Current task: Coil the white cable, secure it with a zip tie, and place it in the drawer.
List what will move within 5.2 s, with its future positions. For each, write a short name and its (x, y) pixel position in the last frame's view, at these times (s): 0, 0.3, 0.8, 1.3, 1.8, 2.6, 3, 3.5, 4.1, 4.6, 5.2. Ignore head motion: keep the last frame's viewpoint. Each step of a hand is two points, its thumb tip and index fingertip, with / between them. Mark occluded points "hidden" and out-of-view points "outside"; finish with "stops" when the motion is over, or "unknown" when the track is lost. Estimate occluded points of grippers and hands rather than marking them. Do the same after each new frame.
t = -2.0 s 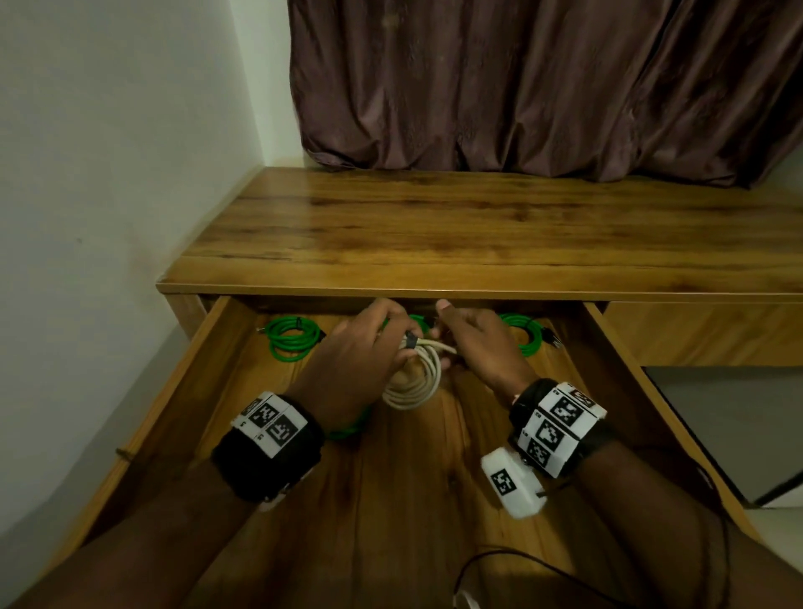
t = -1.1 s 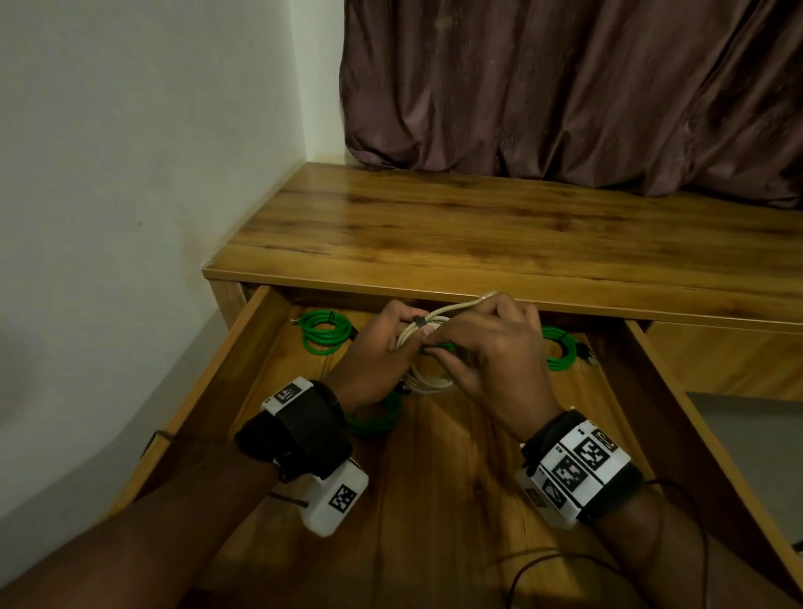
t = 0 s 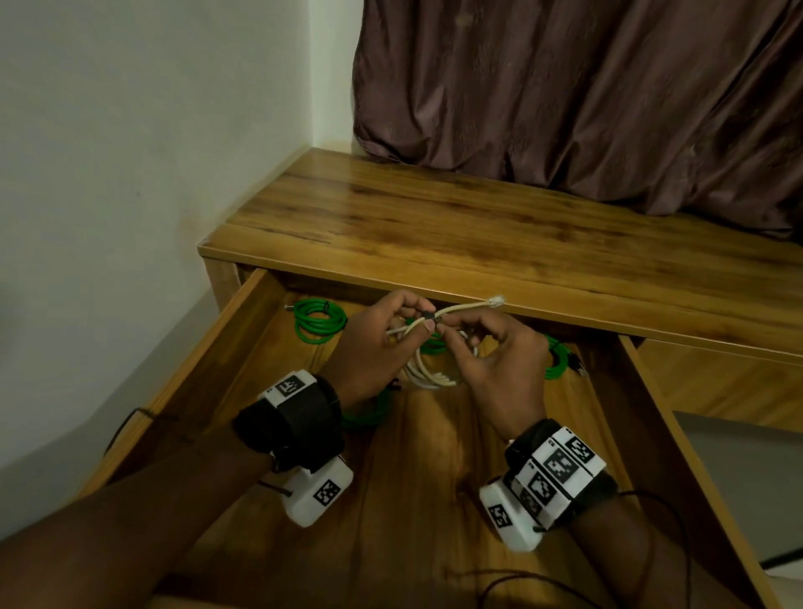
coiled white cable with zip tie: (434, 353) (427, 360) (422, 366) (422, 367) (424, 370) (426, 380) (426, 383) (415, 393) (410, 376) stops
left hand: (429, 323)/(430, 311) (427, 328)/(430, 319) (421, 333)/(426, 327) (424, 335)/(429, 324) (424, 337)/(430, 327) (426, 350)/(435, 346) (424, 351)/(438, 348) (430, 381)/(434, 367) (428, 357)/(423, 332) (429, 356)/(428, 334) (431, 358)/(428, 345)
right hand: (446, 331)/(449, 320) (446, 336)/(445, 330) (436, 343)/(434, 338) (438, 347)/(437, 342) (443, 344)/(442, 330) (434, 353)/(463, 339) (432, 361)/(463, 335) (431, 370)/(450, 379) (433, 352)/(436, 350) (435, 352)/(437, 348) (434, 356)/(443, 359)

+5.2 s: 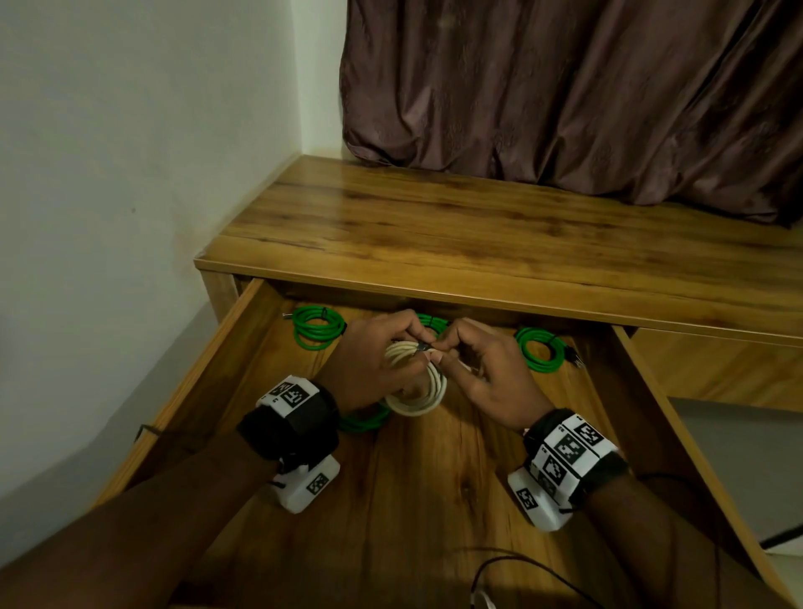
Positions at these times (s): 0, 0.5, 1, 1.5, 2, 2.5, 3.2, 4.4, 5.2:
coiled white cable with zip tie: (414, 379) (411, 385) (408, 387) (414, 371) (408, 370) (416, 377) (429, 371) (484, 391) (490, 395)
left hand: (431, 357)/(427, 344) (429, 363)/(422, 351) (422, 369)/(417, 359) (414, 345)/(413, 341) (411, 341)/(412, 336) (416, 345)/(410, 342) (426, 353)/(424, 340) (426, 344)/(424, 340) (411, 271)/(411, 272)
right hand: (434, 354)/(443, 357) (430, 361)/(437, 360) (425, 367)/(430, 353) (433, 347)/(430, 337) (421, 358)/(425, 361) (422, 355)/(417, 353) (439, 347)/(437, 353) (491, 366)/(500, 383) (517, 305)/(533, 301)

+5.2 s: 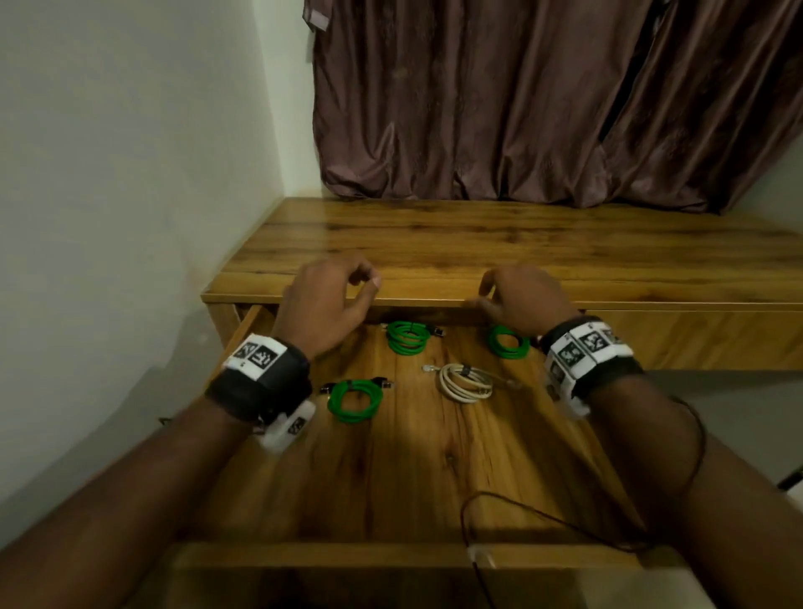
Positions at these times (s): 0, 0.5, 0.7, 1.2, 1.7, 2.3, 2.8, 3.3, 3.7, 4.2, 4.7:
wooden desk drawer: (412, 421) (412, 421) (412, 421) (424, 440) (417, 441) (414, 422) (413, 395) (413, 373) (412, 357) (408, 343) (406, 339)
left hand: (378, 277)/(378, 279) (299, 196)/(310, 219) (235, 337)/(251, 352) (254, 463)/(236, 425) (259, 484)/(246, 405) (280, 473)/(262, 382) (291, 419)/(266, 346) (303, 382)/(276, 323) (328, 387)/(305, 305) (342, 357)/(314, 274) (349, 325)/(326, 257)
right hand: (471, 298)/(486, 294) (590, 229)/(599, 256) (577, 426)/(561, 423) (543, 479)/(549, 448) (572, 475)/(576, 430) (551, 456)/(558, 404) (533, 413)/(542, 371) (519, 381)/(530, 345) (492, 405)/(502, 326) (476, 365)/(492, 288) (468, 333)/(485, 269)

